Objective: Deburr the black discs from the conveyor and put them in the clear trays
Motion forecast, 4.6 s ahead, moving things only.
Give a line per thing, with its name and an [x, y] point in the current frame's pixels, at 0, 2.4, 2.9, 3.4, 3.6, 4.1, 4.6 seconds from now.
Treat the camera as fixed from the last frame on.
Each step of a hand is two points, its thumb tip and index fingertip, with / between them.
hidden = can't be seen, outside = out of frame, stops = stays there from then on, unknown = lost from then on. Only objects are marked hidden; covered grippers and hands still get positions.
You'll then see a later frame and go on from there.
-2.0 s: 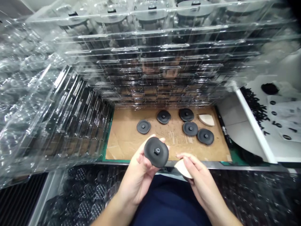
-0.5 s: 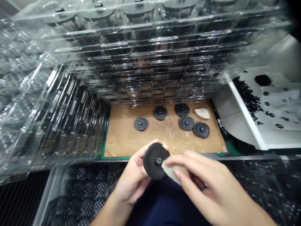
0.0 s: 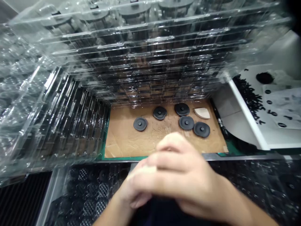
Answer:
black plastic disc: hidden [145, 161] [151, 169] [154, 169] [144, 155] [147, 150] [149, 156]
beige triangular sanding pad: hidden [168, 161] [154, 151] [164, 148] [167, 148] [142, 166] [157, 152]
left hand: [163, 171]/[163, 152] [133, 169]/[145, 144] [144, 178]/[157, 156] [148, 166]/[159, 150] [130, 157]/[146, 140] [147, 156]/[149, 138] [141, 160]/[151, 138]
right hand: [157, 161]/[141, 168] [168, 152]/[164, 152] [151, 151]/[139, 155] [154, 153]/[138, 157] [168, 143]/[163, 142] [145, 166]/[134, 158] [166, 152]/[154, 148]

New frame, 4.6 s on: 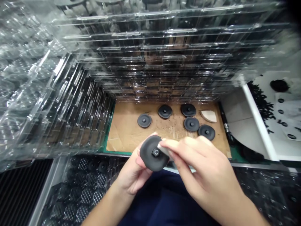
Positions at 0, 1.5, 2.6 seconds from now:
black plastic disc: [155, 153] [160, 174] [152, 155]
beige triangular sanding pad: [164, 149] hidden [148, 165]
left hand: [148, 157]/[156, 134] [155, 166]/[168, 145] [150, 161]/[156, 135]
right hand: [174, 151]/[161, 145] [168, 154]/[149, 156] [161, 169]/[146, 164]

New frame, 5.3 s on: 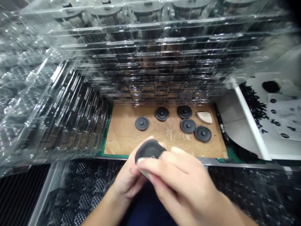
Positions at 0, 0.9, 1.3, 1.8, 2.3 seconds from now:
black plastic disc: [150, 154] [145, 169] [149, 159] [151, 160] [151, 177]
beige triangular sanding pad: [143, 168] [160, 139] stops
left hand: [148, 165]/[156, 138] [127, 162]/[159, 159] [133, 157]/[153, 142] [158, 177]/[134, 133] [158, 196]/[146, 134]
right hand: [156, 169]/[142, 164] [169, 140]/[162, 136] [170, 143]/[164, 141] [164, 156]/[162, 160] [155, 183]/[152, 177]

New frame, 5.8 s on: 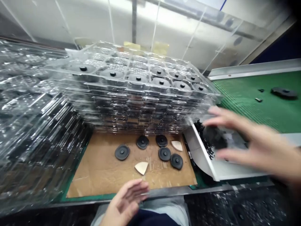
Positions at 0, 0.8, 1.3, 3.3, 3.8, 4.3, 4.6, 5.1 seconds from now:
beige triangular sanding pad: [142, 168] [140, 168] [118, 174] hidden hidden hidden hidden [131, 191]
black plastic disc: [214, 136] [113, 181] [121, 190] [139, 182] [139, 192] [140, 204] [131, 188] [128, 189]
left hand: [136, 203]/[140, 183] [101, 186]/[112, 169] [122, 187]/[126, 169] [130, 188]/[138, 170] unknown
right hand: [219, 151]/[209, 114] [141, 171]/[140, 165] [131, 175]/[124, 171] [146, 183]/[143, 176] [146, 187]/[131, 193] [145, 178]/[131, 186] [142, 182]/[138, 183] [131, 190]/[121, 187]

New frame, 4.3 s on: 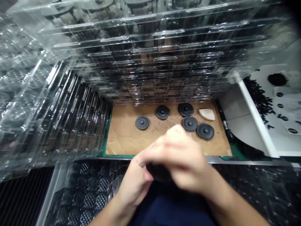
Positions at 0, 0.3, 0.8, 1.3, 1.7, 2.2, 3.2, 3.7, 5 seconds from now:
beige triangular sanding pad: hidden hidden [146, 160] [150, 151] [171, 156] [160, 169] [148, 173] [155, 177] [130, 167]
black plastic disc: [159, 171] [148, 155] [146, 155] [146, 165] [142, 164] [159, 181] [145, 156] [154, 162] hidden
left hand: [153, 170]/[160, 143] [148, 161]/[148, 139] [150, 164]/[151, 141] [144, 167]/[151, 141] [132, 175]/[148, 144] [155, 185]/[175, 160] [151, 163]/[150, 143] [155, 162]/[162, 144] unknown
right hand: [163, 148]/[146, 154] [162, 148]/[159, 148] [146, 159]/[135, 154] [164, 157]/[148, 157] [173, 150]/[168, 147] [172, 166]/[153, 175] [147, 167]/[136, 162] [170, 177]/[155, 174] [152, 169]/[135, 172]

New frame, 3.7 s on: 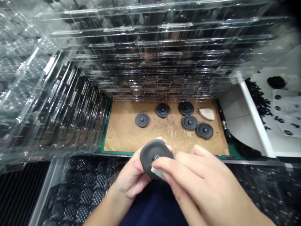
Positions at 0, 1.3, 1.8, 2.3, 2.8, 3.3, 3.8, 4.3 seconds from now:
beige triangular sanding pad: [159, 173] [135, 162] [168, 141] [120, 163] [168, 139] [123, 158] [170, 135] [170, 135]
black plastic disc: [156, 158] hidden [145, 170] [146, 175] [142, 155] [143, 144] [134, 151] [138, 153]
right hand: [174, 173]/[158, 170] [157, 165]/[138, 167] [171, 143]/[163, 138] [146, 160]/[128, 168] [168, 139]/[163, 132] [140, 163]/[128, 152] [171, 134]/[168, 128] [171, 145]/[165, 146]

